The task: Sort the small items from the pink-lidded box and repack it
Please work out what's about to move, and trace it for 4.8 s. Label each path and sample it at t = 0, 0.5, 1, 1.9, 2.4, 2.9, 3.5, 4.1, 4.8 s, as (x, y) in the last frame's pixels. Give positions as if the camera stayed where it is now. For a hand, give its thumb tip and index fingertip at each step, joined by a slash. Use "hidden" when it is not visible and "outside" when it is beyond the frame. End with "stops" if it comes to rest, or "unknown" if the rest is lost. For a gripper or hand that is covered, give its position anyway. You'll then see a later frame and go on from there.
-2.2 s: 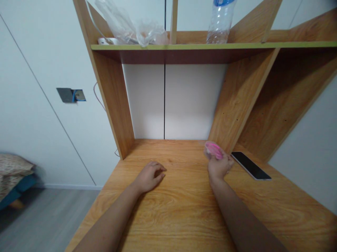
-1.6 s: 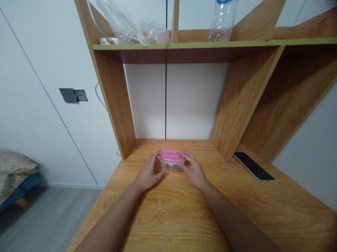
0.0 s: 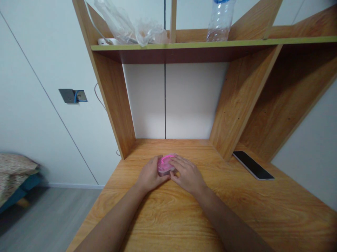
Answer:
bunch of small rings: hidden hidden hidden (165, 168) (166, 168) (166, 167) (166, 168) (165, 165) (156, 160)
left hand: (170, 175)/(163, 158) (171, 175)/(164, 160) (170, 178)/(163, 156) (171, 180)/(157, 148) (170, 180)/(163, 154) (169, 179)/(164, 156) (168, 178)/(164, 157) (166, 173)/(162, 155) (155, 163)/(158, 154)
right hand: (174, 171)/(168, 163) (175, 174)/(165, 161) (174, 172)/(166, 163) (178, 161)/(177, 151) (169, 176)/(173, 156) (173, 168)/(173, 156) (173, 171)/(171, 159) (172, 170)/(173, 157) (169, 173)/(174, 154)

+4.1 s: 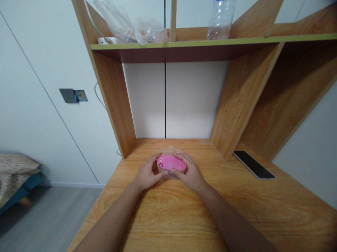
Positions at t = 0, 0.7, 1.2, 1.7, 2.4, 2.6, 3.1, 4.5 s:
clear plastic box with hinged lid: (171, 169) (172, 167) (171, 166) (171, 166) (171, 165) (171, 165) (171, 166) (173, 162)
pink oval tray: (171, 163) (161, 159) (142, 153) (139, 156) (139, 159) (139, 160) (143, 159) (148, 158)
bunch of small rings: (166, 165) (156, 159) (138, 151) (135, 153) (136, 155) (136, 155) (145, 171) (148, 174)
left hand: (166, 173)/(163, 154) (156, 163)/(159, 153) (134, 149)/(142, 146) (133, 153)/(142, 148) (134, 153)/(141, 150) (133, 152)/(142, 150) (140, 149)/(145, 153) (143, 150)/(142, 147)
right hand: (172, 170)/(173, 157) (169, 173)/(174, 154) (170, 171)/(174, 154) (172, 168)/(174, 154) (175, 164)/(176, 153) (176, 164)/(176, 153) (177, 164)/(175, 154) (174, 167)/(172, 166)

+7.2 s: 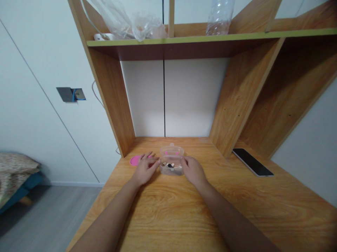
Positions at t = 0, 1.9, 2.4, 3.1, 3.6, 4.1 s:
clear plastic box with hinged lid: (172, 162) (160, 163) (157, 162) (168, 158) (173, 157) (173, 159)
right hand: (181, 158)/(181, 165) (165, 175)/(164, 161) (166, 175)/(165, 163) (179, 158)/(182, 148) (185, 153)/(183, 153) (179, 157)/(182, 150)

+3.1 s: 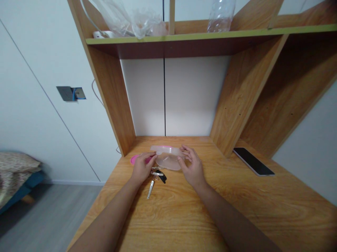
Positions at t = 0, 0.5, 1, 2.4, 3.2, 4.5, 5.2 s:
clear plastic box with hinged lid: (168, 157) (174, 156) (174, 158) (175, 156) (173, 155) (172, 153) (172, 151)
left hand: (156, 157)/(157, 155) (165, 167)/(165, 155) (163, 166)/(166, 156) (161, 164)/(166, 155) (161, 164)/(166, 158) (158, 161)/(161, 153) (156, 169)/(164, 167)
right hand: (179, 157)/(182, 147) (186, 152)/(183, 152) (180, 156)/(182, 149) (175, 166)/(181, 148) (177, 159)/(176, 158) (177, 158)/(177, 150) (167, 178)/(164, 172)

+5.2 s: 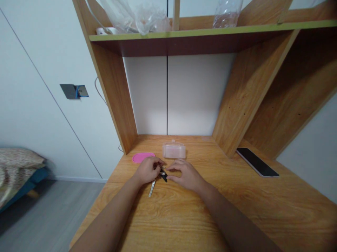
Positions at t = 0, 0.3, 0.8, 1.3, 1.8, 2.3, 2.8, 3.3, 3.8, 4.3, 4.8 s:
black snap hair clip: (164, 176) (164, 176) (163, 171) (165, 168) (165, 164) (157, 157) (158, 154) (160, 153) (163, 153) (162, 157) (163, 156)
black snap hair clip: hidden hidden (168, 171) (170, 169) (170, 168) (171, 162) (175, 163) (176, 159) (175, 156) (174, 153) (178, 149)
left hand: (158, 167)/(165, 166) (158, 167)/(165, 166) (168, 175)/(169, 170) (167, 170)/(169, 170) (166, 163)/(165, 164) (161, 156)/(156, 156) (160, 154)/(159, 149) (162, 157)/(161, 158) (166, 163)/(165, 156) (167, 163)/(160, 156) (165, 159)/(164, 161)
right hand: (168, 176)/(165, 170) (165, 182)/(162, 172) (173, 171)/(168, 171) (172, 170)/(168, 167) (171, 170)/(168, 167) (173, 164)/(177, 165) (174, 161)/(174, 154) (174, 161)/(177, 154) (174, 163)/(173, 159) (172, 164)/(172, 155) (176, 157)/(179, 153)

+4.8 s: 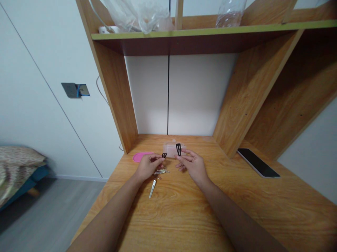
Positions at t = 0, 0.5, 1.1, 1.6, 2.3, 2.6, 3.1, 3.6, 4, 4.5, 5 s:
black snap hair clip: (179, 149) (177, 152) (174, 152) (173, 154) (175, 152) (177, 152) (177, 150) (178, 148) (188, 146) (185, 146) (177, 156)
right hand: (177, 156)/(180, 153) (177, 157)/(178, 159) (177, 157)/(178, 159) (175, 160)/(178, 158) (177, 158)/(178, 157) (177, 159)/(179, 158) (175, 160)/(178, 158) (179, 155)/(180, 155) (191, 150)/(189, 148) (191, 148)/(187, 147) (183, 155)/(179, 155)

